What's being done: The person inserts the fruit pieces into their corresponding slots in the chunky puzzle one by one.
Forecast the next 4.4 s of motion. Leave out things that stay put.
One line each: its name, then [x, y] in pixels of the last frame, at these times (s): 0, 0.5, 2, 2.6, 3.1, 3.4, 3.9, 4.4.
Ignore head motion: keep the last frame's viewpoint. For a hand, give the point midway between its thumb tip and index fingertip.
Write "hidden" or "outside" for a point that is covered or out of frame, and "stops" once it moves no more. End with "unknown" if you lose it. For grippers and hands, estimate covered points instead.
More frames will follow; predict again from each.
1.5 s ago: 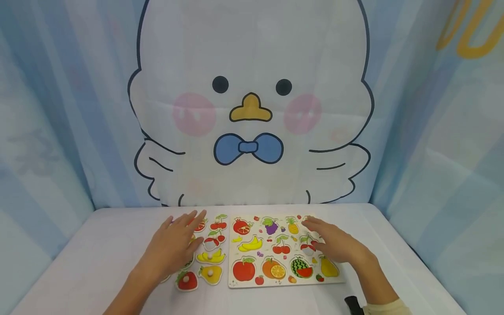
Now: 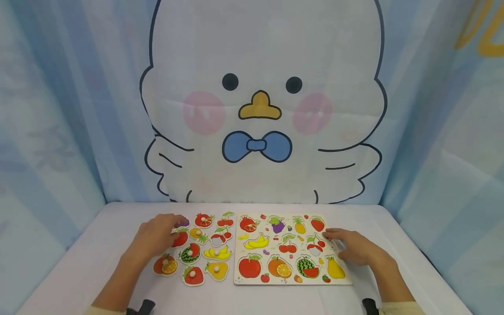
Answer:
red pomegranate puzzle piece: [204, 220] [204, 220] [204, 220] [206, 221] [213, 218] [222, 219] [240, 224] [247, 228]
left hand: [188, 231] [189, 234] [209, 221] [209, 219] [217, 215] [226, 216] [242, 221] [249, 223]

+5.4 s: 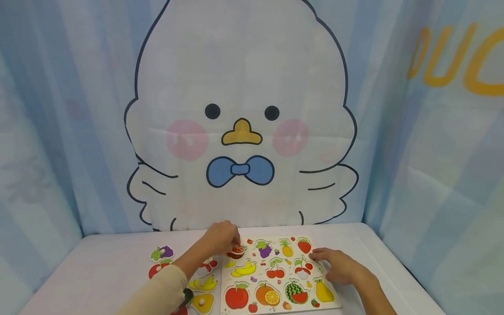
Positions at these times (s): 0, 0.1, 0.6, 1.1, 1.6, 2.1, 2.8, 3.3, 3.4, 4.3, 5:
left hand: [240, 245] [240, 246] [240, 248] [240, 249] [239, 252] [237, 252] [207, 247] [183, 246] [177, 247] [167, 251] [167, 248]

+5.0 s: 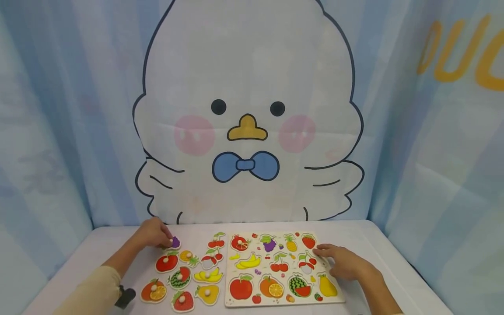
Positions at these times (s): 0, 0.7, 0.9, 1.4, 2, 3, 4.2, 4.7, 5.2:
purple grape puzzle piece: [173, 242] [190, 238] [197, 238] [219, 236] [245, 239] [266, 245] stops
left hand: [174, 241] [193, 235] [201, 235] [223, 234] [249, 236] [268, 241] [273, 241] [272, 244] [272, 247]

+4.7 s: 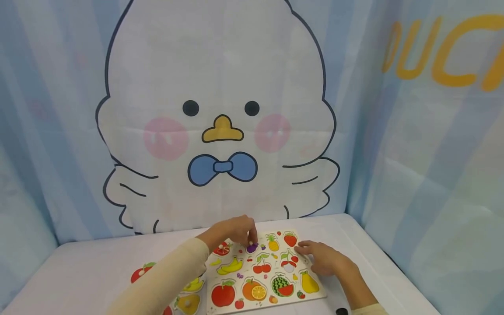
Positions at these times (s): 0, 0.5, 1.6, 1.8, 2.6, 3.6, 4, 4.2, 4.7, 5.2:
left hand: [254, 246] [254, 248] [242, 256] [235, 259] [206, 265] [172, 266] [171, 265] [171, 265] [171, 262] [176, 259]

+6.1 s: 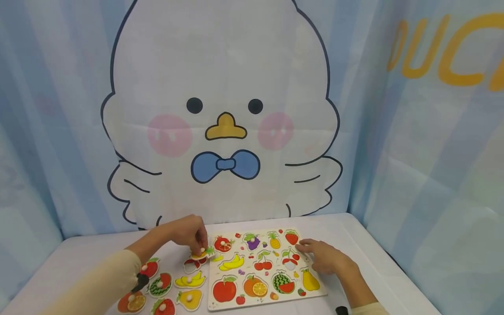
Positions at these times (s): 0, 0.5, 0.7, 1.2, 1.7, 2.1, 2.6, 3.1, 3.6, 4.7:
yellow pineapple puzzle piece: [202, 254] [227, 250] [236, 249] [252, 247] [267, 244] [272, 243] stops
left hand: [207, 251] [231, 247] [240, 245] [256, 242] [270, 240] [275, 239] [277, 238] [280, 238] [278, 239] [269, 244]

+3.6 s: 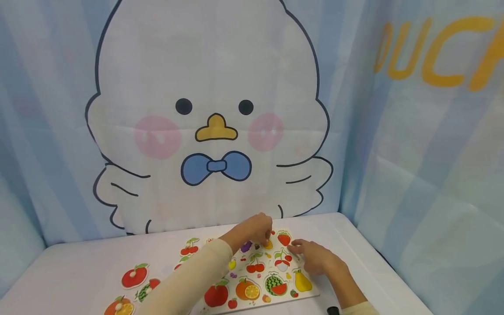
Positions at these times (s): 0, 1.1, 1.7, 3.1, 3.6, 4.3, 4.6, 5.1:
left hand: [270, 240] [262, 246] [237, 247] [179, 278] [165, 299] [158, 308] stops

